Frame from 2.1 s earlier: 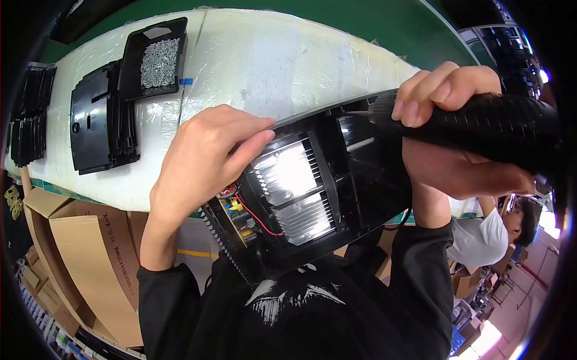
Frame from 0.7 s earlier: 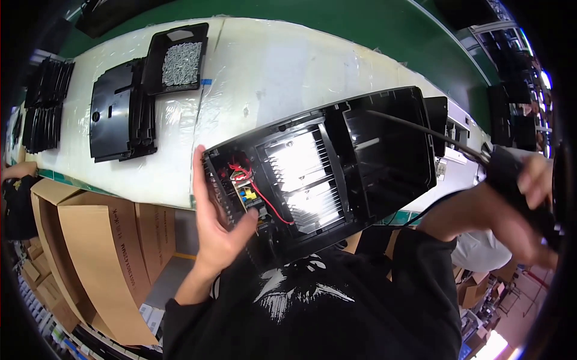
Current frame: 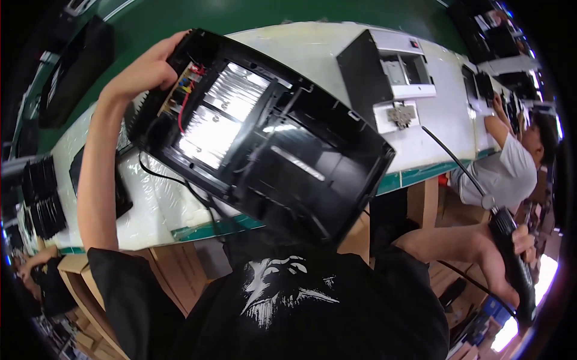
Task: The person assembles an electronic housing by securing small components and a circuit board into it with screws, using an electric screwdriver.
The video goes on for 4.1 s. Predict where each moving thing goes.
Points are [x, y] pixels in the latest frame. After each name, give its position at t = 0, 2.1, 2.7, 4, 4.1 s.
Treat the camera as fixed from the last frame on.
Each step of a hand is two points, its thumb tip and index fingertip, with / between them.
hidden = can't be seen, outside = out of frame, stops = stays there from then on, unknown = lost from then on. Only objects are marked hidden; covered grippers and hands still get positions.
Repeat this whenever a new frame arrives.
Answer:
black plastic housing with heat sinks and power cord: [263, 139] [258, 98] [260, 103] stops
black electric screwdriver: [508, 247] [464, 132] [431, 152] [504, 200] [503, 197]
left hand: [167, 82]/[203, 33] [251, 179]/[271, 169] [254, 186]/[270, 179] [259, 204]/[249, 187] [260, 204]/[249, 187]

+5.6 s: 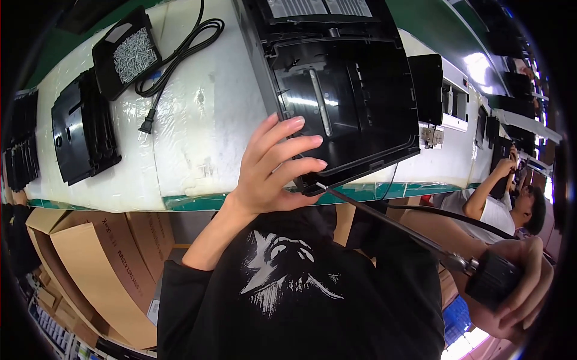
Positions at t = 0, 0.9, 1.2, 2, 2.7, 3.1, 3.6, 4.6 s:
black plastic housing with heat sinks and power cord: [334, 81] [336, 84] [337, 76] [335, 65] [304, 67] [306, 60] [434, 34] outside
black electric screwdriver: hidden [426, 259] [415, 265] [491, 266] [424, 154] [433, 154] stops
left hand: [321, 184]/[320, 164] [322, 190]/[324, 158] [325, 192]/[330, 161] [317, 186]/[316, 167] [203, 67]/[200, 36] [229, 63]/[219, 50] [290, 46]/[322, 35] [301, 10]/[314, 1]

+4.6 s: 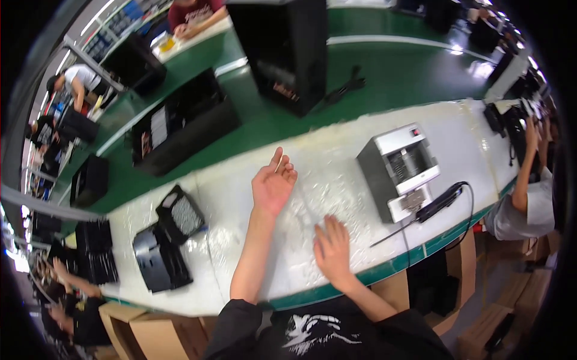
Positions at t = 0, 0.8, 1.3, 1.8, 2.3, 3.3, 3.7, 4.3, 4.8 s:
left hand: [272, 164]/[279, 147] [258, 209]/[255, 206] [258, 207]/[257, 203] [251, 193]/[258, 195] [239, 205]/[245, 207] [243, 200]/[248, 206] [242, 210]/[250, 205] [240, 240]/[263, 244] [242, 235]/[263, 238]
right hand: [318, 242]/[319, 228] [270, 220]/[271, 194] [272, 215]/[273, 193] [277, 205]/[275, 193] [283, 201]/[276, 197] [283, 200]/[274, 198] [305, 220]/[305, 215] [263, 267]/[274, 274] [268, 252]/[276, 243]

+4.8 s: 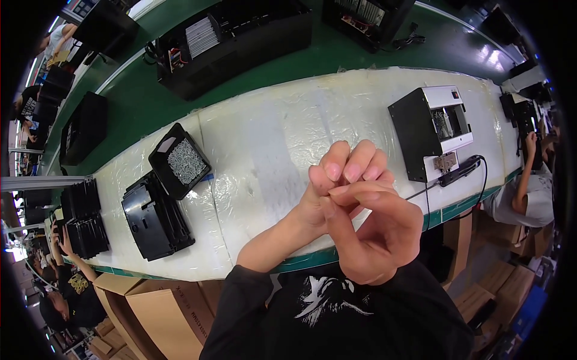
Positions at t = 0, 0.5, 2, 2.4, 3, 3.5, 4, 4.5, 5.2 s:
left hand: [300, 179]/[325, 185] [297, 191]/[321, 193] [289, 190]/[316, 192] [303, 195]/[322, 192] [311, 204]/[327, 199] [315, 215]/[327, 199] [319, 223]/[327, 201] stops
right hand: [326, 204]/[361, 191] [320, 216]/[372, 198] [340, 217]/[373, 195] [318, 228]/[351, 220] [323, 226]/[377, 215] [324, 227]/[384, 216] [333, 227]/[388, 214] [334, 224]/[390, 213] [334, 224]/[385, 217]

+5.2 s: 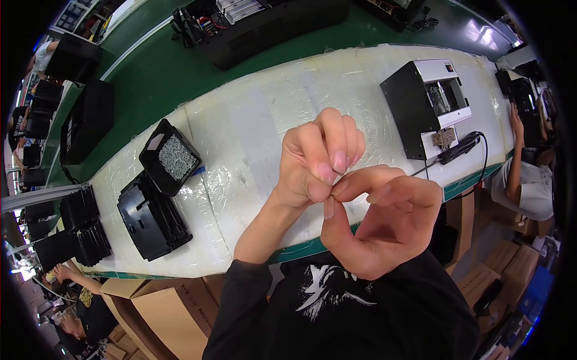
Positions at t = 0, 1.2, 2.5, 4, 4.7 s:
left hand: [311, 206]/[313, 180] [317, 209]/[319, 182] [307, 198]/[311, 176] [335, 222]/[329, 191] [246, 159]/[279, 164]
right hand: [324, 209]/[378, 197] [322, 207]/[378, 203] [318, 203]/[377, 202] [330, 213]/[384, 212] [317, 222]/[370, 214]

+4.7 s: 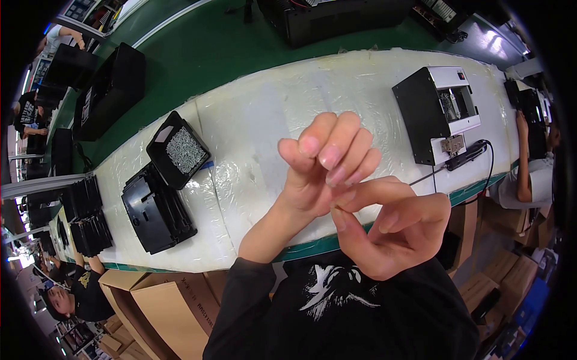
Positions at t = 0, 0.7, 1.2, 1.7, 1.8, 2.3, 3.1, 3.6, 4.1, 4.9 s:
small metal screw: [338, 207] hidden hidden [376, 219] [371, 215] [357, 230] hidden hidden hidden hidden
left hand: [267, 153]/[301, 160] [290, 160]/[326, 171] [296, 163]/[329, 170] [347, 198]/[345, 179] [358, 217]/[353, 189] [342, 239]/[340, 222] [349, 218]/[354, 204] [355, 210]/[346, 191] [354, 211]/[343, 191] [350, 200]/[357, 187]
right hand: [332, 221]/[387, 214] [341, 206]/[401, 202] [350, 213]/[389, 207] [353, 227]/[409, 217] [360, 222]/[418, 217] [357, 236]/[395, 242] [371, 223]/[416, 209] [375, 218]/[427, 202] [372, 219]/[425, 201] [373, 211]/[422, 200]

